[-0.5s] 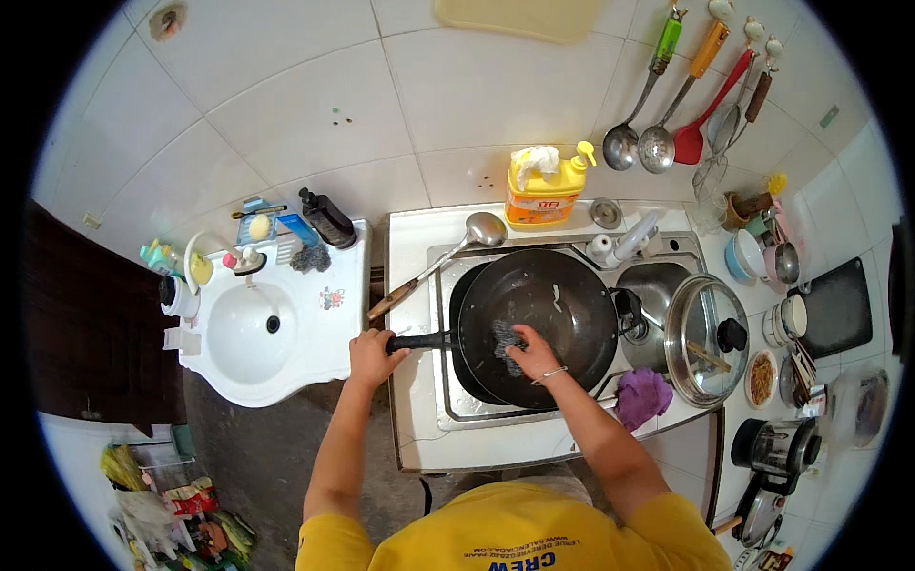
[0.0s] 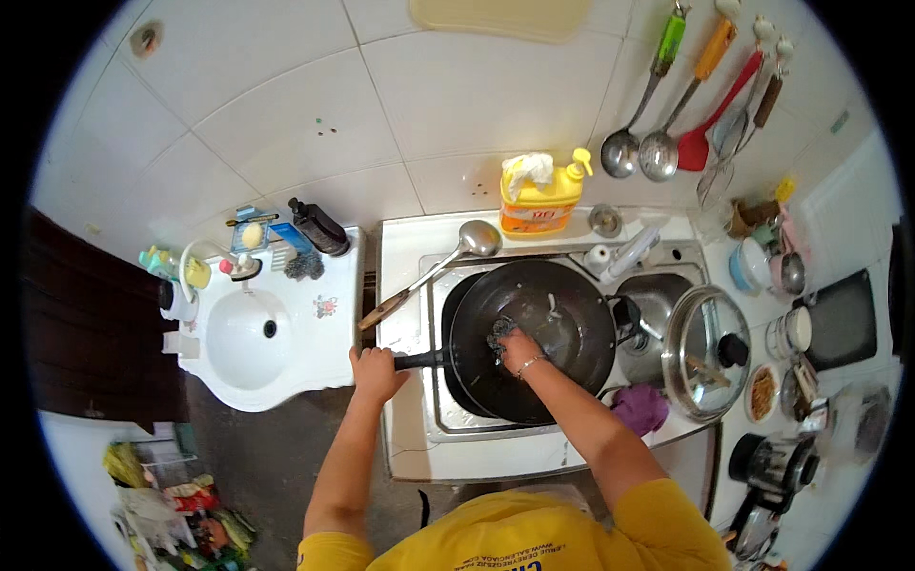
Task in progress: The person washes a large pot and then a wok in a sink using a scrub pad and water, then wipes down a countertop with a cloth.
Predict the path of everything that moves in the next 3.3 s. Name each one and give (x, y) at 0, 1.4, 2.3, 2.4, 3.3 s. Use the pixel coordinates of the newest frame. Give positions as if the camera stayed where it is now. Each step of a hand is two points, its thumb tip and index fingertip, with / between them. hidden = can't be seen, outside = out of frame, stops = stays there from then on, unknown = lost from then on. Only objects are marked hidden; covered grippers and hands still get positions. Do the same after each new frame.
gray steel wool scrub pad: (500, 337) (456, 342) (540, 302) (508, 292) (551, 361)
right hand: (504, 353)/(499, 339) (461, 351)/(457, 332) (530, 312)/(542, 302) (502, 308)/(512, 292) (561, 355)/(563, 356)

